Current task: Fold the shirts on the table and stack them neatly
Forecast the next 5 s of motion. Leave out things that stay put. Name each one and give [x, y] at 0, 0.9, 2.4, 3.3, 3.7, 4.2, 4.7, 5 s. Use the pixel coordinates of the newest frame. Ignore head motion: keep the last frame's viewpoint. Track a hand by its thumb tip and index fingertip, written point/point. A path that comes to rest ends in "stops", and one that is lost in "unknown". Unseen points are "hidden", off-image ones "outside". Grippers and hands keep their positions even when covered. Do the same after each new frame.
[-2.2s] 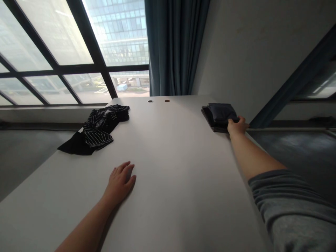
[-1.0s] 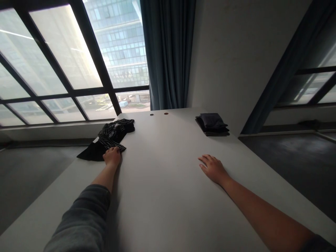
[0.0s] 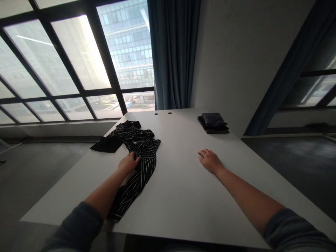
black shirt with white stripes: [140, 150] [158, 165] [176, 162] [176, 190] [176, 185] [176, 183] stops
left hand: [139, 156]/[135, 153] [151, 185]/[159, 179] [114, 99]/[116, 98] [168, 158]/[168, 156] [168, 156]/[169, 155] [169, 155]/[170, 156] stops
right hand: [200, 156]/[198, 153] [190, 165]/[181, 153] [223, 76]/[220, 81] [175, 156]/[175, 156] [176, 155]/[177, 153] [176, 151]/[175, 151] [174, 151]/[173, 150] [173, 152]/[171, 152]

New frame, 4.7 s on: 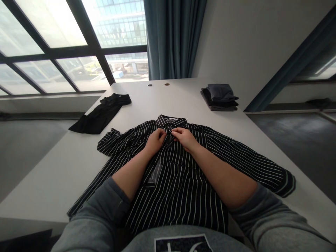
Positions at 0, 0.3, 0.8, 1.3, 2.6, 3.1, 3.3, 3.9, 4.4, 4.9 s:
left hand: [164, 135]/[165, 136] [166, 135]/[166, 136] [166, 137]/[167, 133] [167, 135]/[164, 137] [167, 134]/[167, 137] [166, 131]/[165, 136] [165, 132]/[166, 130] [165, 147]/[166, 147] [166, 141]/[166, 142] [168, 139]/[167, 140]
right hand: [170, 133]/[170, 131] [169, 134]/[167, 134] [169, 137]/[168, 135] [168, 137]/[167, 135] [169, 134]/[168, 135] [169, 135]/[166, 136] [174, 133]/[169, 130] [171, 145]/[169, 147] [170, 142]/[167, 143] [170, 139]/[168, 139]

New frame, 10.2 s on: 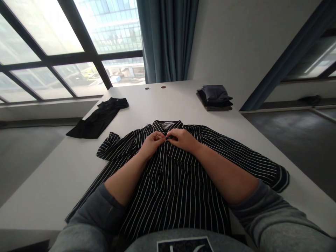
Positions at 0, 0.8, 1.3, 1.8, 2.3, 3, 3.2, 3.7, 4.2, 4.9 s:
left hand: [168, 139]/[164, 138] [164, 137]/[164, 137] [166, 137]/[165, 138] [166, 139]/[167, 138] [167, 139]/[165, 136] [166, 139]/[163, 137] [165, 138]/[163, 137] [162, 142]/[162, 142] [156, 161]/[158, 153] [159, 155]/[160, 155]
right hand: [169, 139]/[166, 139] [167, 139]/[165, 139] [168, 138]/[165, 139] [169, 138]/[166, 138] [169, 137]/[167, 139] [168, 137]/[168, 138] [169, 139]/[169, 140] [171, 134]/[171, 135] [168, 157]/[161, 154] [166, 155]/[163, 155]

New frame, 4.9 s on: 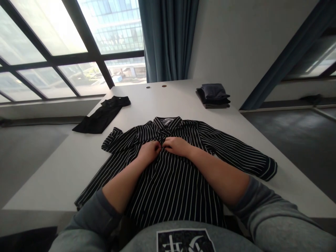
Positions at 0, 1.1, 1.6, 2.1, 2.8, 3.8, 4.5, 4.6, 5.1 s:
left hand: [159, 149]/[160, 149] [162, 145]/[161, 145] [163, 143]/[161, 143] [162, 142]/[160, 142] [162, 143]/[162, 142] [163, 146]/[162, 144] [162, 143]/[158, 142] [162, 144]/[158, 143] [162, 147]/[160, 146]
right hand: [166, 148]/[163, 149] [165, 143]/[162, 144] [165, 142]/[163, 142] [165, 143]/[164, 143] [165, 143]/[165, 143] [165, 143]/[165, 145] [164, 144]/[164, 143] [164, 146]/[164, 144] [169, 137]/[167, 137]

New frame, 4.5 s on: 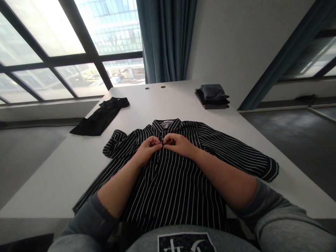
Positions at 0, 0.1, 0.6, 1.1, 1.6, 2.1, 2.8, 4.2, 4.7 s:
black shirt with white stripes: [167, 172] [167, 172] [167, 169] [167, 159] [168, 155] stops
left hand: [163, 145]/[158, 144] [163, 146]/[159, 145] [162, 149]/[160, 148] [160, 140]/[159, 140] [160, 138]/[160, 137] [157, 134]/[157, 134] [160, 137]/[161, 138] stops
right hand: [165, 146]/[165, 145] [165, 148]/[164, 146] [169, 138]/[168, 138] [170, 123]/[167, 124] [168, 138]/[162, 139] [167, 135]/[167, 137] [166, 133]/[164, 134] [166, 135]/[164, 137] [166, 136]/[165, 137]

